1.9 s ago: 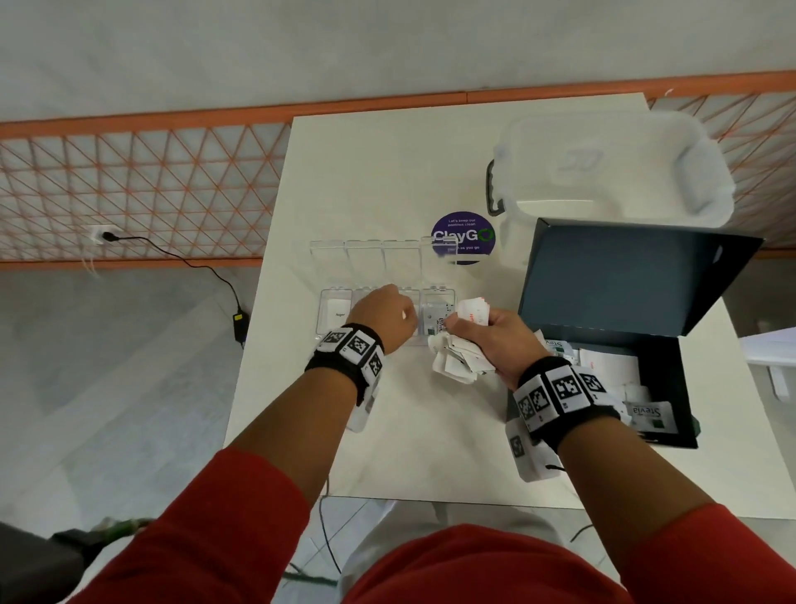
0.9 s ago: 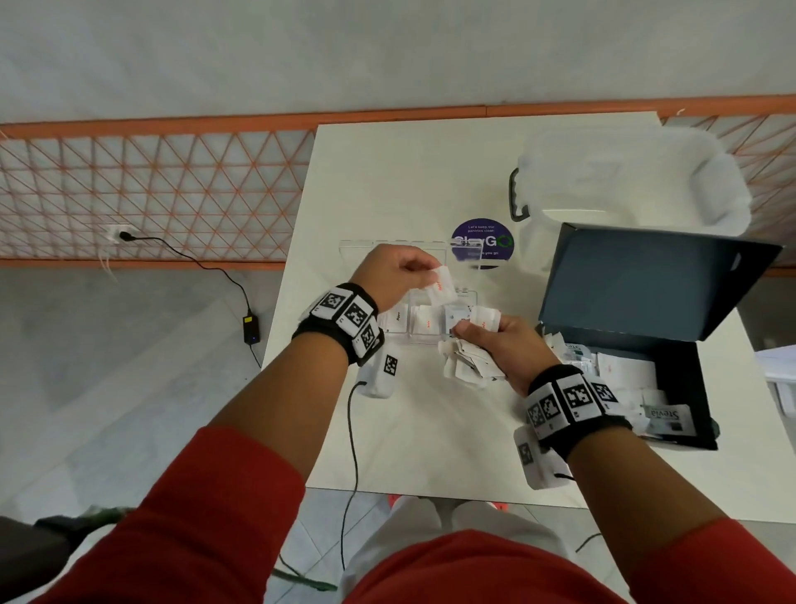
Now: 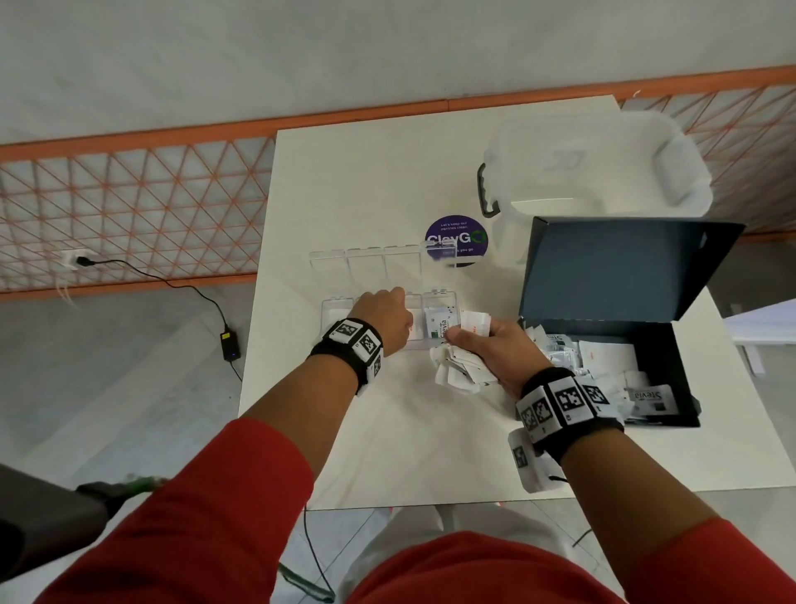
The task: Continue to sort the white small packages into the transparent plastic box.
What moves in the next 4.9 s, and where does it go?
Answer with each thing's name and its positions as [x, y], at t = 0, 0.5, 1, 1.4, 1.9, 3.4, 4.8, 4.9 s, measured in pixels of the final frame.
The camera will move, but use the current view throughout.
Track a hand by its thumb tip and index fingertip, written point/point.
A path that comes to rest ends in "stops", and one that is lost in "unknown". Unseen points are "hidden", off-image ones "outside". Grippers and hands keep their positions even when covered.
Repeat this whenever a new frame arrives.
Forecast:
first bunch of white packets: [461, 356] [450, 367] [447, 367] [454, 363] [456, 339] [456, 313] [447, 321] [447, 319]
white packet with red print: [475, 324] [450, 322] [414, 301] [409, 326] hidden hidden hidden hidden
white packet with dark print: hidden hidden hidden hidden hidden [380, 291] [372, 327] [372, 327]
left hand: [407, 319]/[411, 322] [448, 312]/[444, 311] [410, 289]/[413, 283] [402, 311]/[406, 308] [462, 321]/[458, 306] [363, 280]/[369, 275] [395, 289]/[396, 279] [388, 283]/[390, 274]
right hand: [447, 331]/[448, 338] [431, 339]/[437, 348] [431, 337]/[429, 342] [443, 330]/[438, 335] [461, 308]/[452, 307] [445, 309]/[452, 289] [427, 321]/[433, 297] [429, 320]/[435, 296]

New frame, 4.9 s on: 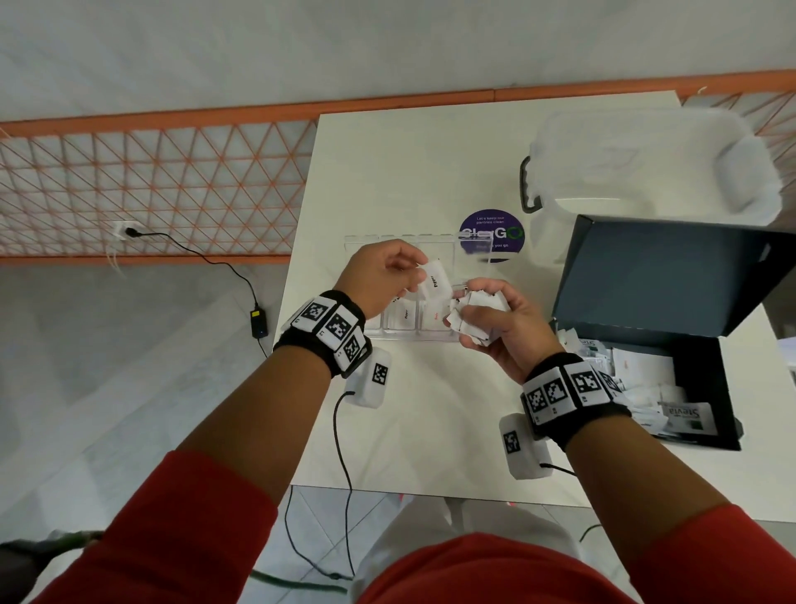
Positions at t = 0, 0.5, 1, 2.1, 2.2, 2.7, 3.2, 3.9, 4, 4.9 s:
first bunch of white packets: [478, 314] [483, 314] [489, 316] [470, 343] [468, 342] [474, 344] [485, 345] [500, 335] [503, 338] [548, 333]
white packet with dark print: [434, 281] [403, 310] hidden hidden hidden hidden hidden hidden hidden hidden
white packet with dark print: hidden hidden hidden [451, 296] [449, 296] [403, 301] [404, 312] hidden hidden hidden
white and green Stevia packet: hidden hidden hidden [472, 346] [469, 346] [477, 346] [490, 346] [466, 310] [474, 312] [472, 314]
left hand: [420, 273]/[423, 264] [399, 295]/[400, 292] [467, 293]/[455, 294] [439, 290]/[434, 279] [436, 289]/[436, 283] [394, 294]/[401, 284] [395, 306]/[397, 292] [461, 310]/[460, 295] [466, 312]/[467, 296] [466, 306]/[467, 296]
right hand: [459, 313]/[467, 289] [466, 312]/[475, 289] [480, 320]/[481, 290] [450, 320]/[459, 321] [446, 321]/[456, 321] [462, 322]/[461, 323] [486, 327]/[471, 319] [488, 322]/[488, 308] [488, 323]/[490, 310] [534, 330]/[542, 310]

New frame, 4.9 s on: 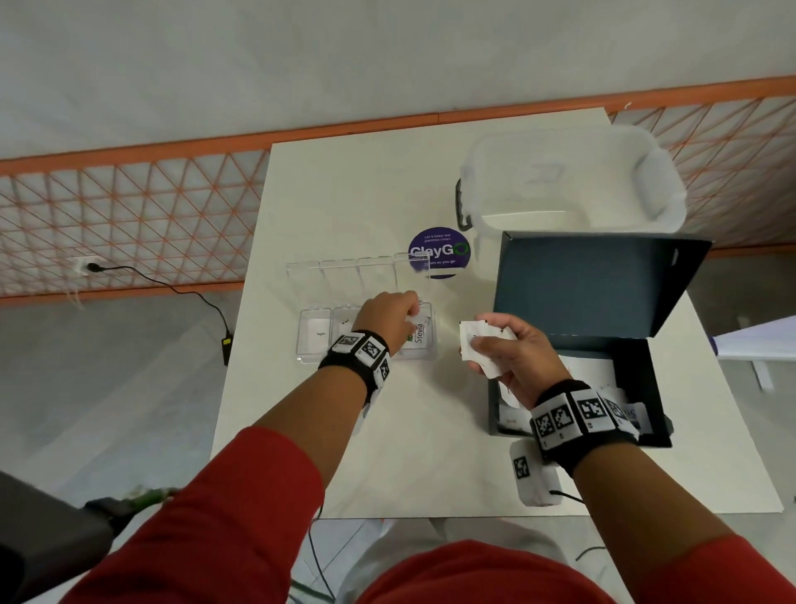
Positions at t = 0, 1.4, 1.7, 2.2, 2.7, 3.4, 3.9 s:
first bunch of white packets: [484, 346] [432, 352] [422, 355] [400, 355] [410, 352] [412, 345] [419, 347]
white packet with dark print: hidden [405, 335] [390, 330] [377, 339] [339, 320] [352, 321] hidden
white packet with dark print: hidden hidden hidden hidden hidden [403, 343] [388, 330]
left hand: [412, 324]/[412, 314] [400, 328]/[400, 319] [373, 328]/[394, 312] [376, 336]/[384, 314] [330, 316]/[338, 309] [360, 316]/[363, 316] [393, 320]/[395, 310]
right hand: [470, 344]/[477, 325] [413, 352]/[417, 328] [402, 347]/[403, 331] [385, 332]/[384, 335] [395, 333]/[397, 332] [418, 340]/[400, 324] [404, 335]/[407, 322]

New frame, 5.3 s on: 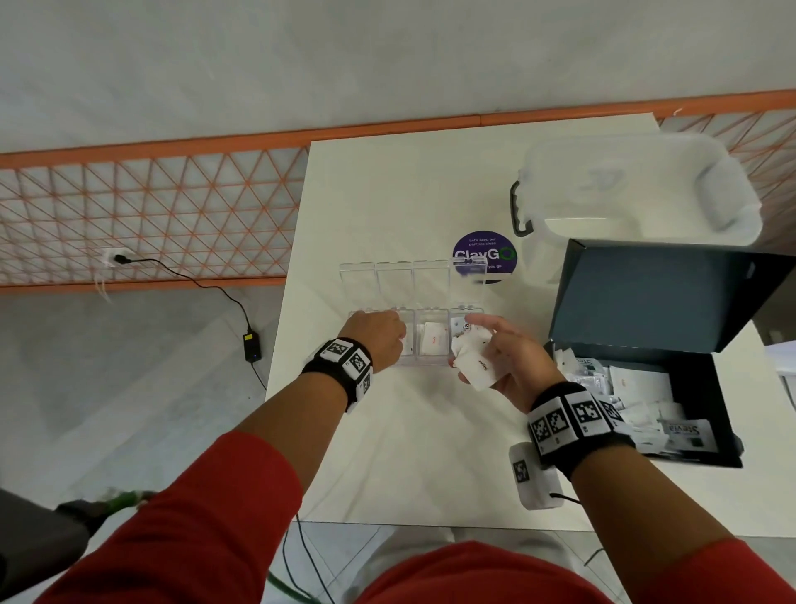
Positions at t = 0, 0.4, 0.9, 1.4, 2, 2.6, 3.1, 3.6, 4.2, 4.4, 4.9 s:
first bunch of white packets: [478, 356] [471, 353] [469, 344] [468, 353] [450, 348] [446, 351] [443, 343] [448, 338] [450, 347] [452, 343] [442, 339]
white packet with brown print: hidden hidden hidden [447, 331] [403, 312] [370, 341] hidden hidden hidden hidden hidden
white packet with brown print: hidden hidden hidden hidden hidden hidden hidden [420, 333] [359, 332] [365, 332] [367, 332]
left hand: [396, 333]/[405, 331] [419, 324]/[412, 331] [448, 340]/[435, 322] [441, 327]/[437, 317] [395, 320]/[400, 305] [356, 335]/[371, 328] [390, 320]/[395, 321] [415, 332]/[417, 319] [347, 319]/[350, 314] [362, 323]/[365, 318] [362, 324]/[368, 327]
right hand: [487, 349]/[464, 324] [475, 349]/[467, 317] [463, 354]/[471, 317] [450, 360]/[462, 332] [431, 363]/[445, 332] [454, 354]/[441, 327] [443, 352]/[449, 322] [426, 361]/[439, 320] [452, 361]/[446, 325] [452, 356]/[453, 322] [443, 341]/[447, 324]

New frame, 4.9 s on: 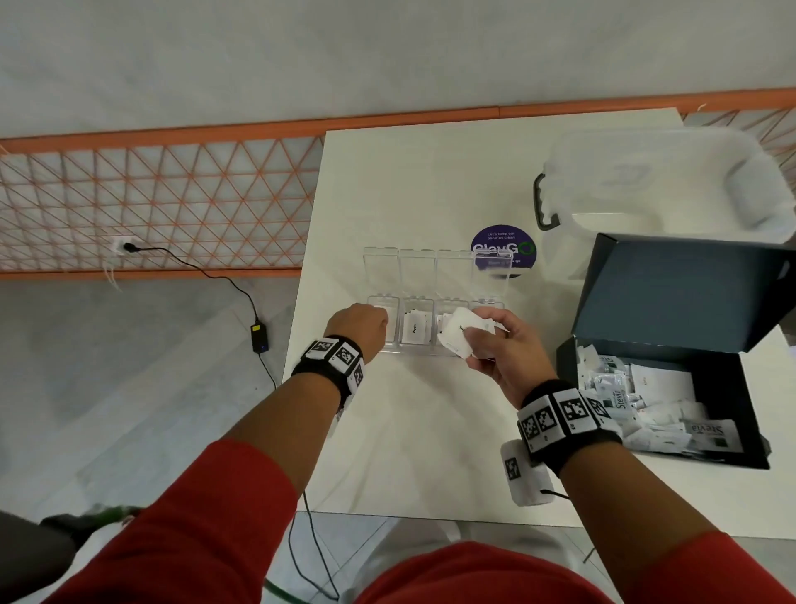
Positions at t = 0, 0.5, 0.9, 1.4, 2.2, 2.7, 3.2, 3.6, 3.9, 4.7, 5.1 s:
first bunch of white packets: [464, 333] [464, 331] [480, 330] [487, 326] hidden hidden hidden hidden hidden hidden hidden
white packet with brown print: hidden [434, 331] [411, 325] [383, 322] hidden hidden hidden hidden [385, 323] stops
white packet with dark print: hidden hidden hidden hidden [451, 329] [436, 327] [417, 323] [421, 325] [423, 326] [430, 328] [430, 328]
left hand: [381, 316]/[386, 319] [443, 350]/[442, 333] [402, 343]/[409, 305] [373, 321]/[382, 302] [422, 315]/[423, 313] [422, 325]/[426, 307] [408, 302]/[418, 303] [415, 319]/[420, 328] [466, 329]/[474, 329] [601, 446]/[581, 379] [602, 447]/[584, 379]
right hand: [465, 334]/[469, 317] [454, 331]/[459, 321] [464, 332]/[465, 323] [471, 330]/[472, 320] [447, 336]/[449, 323] [449, 333]/[455, 324] [482, 354]/[484, 340] [578, 345]/[583, 333] [645, 350]/[651, 338] [658, 433]/[674, 409] [612, 433]/[610, 412]

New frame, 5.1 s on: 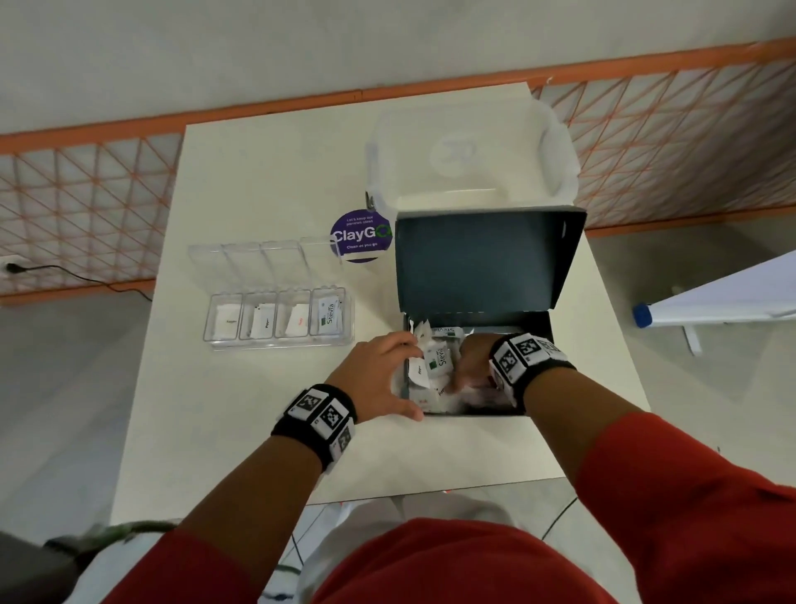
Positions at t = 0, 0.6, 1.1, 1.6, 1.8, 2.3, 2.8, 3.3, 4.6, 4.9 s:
second bunch of white packets: hidden [450, 361] [468, 340] [452, 335] [446, 331] [428, 319] [447, 315] [444, 351] [471, 352] [446, 331]
left hand: [425, 415]/[421, 352] [427, 414]/[422, 343] [454, 336]/[431, 288] [437, 331]/[445, 297] [429, 326]/[437, 294] [418, 317]/[424, 281] [449, 324]/[444, 278] [419, 380]/[412, 325] [474, 401]/[468, 299] [461, 370]/[440, 284]
right hand: [446, 400]/[454, 380] [459, 395]/[465, 381] [459, 365]/[465, 350] [452, 351]/[458, 339] [453, 342]/[452, 327] [473, 357]/[471, 345] [433, 316]/[432, 301] [453, 367]/[475, 353] [452, 359]/[441, 348] [418, 348]/[406, 333]

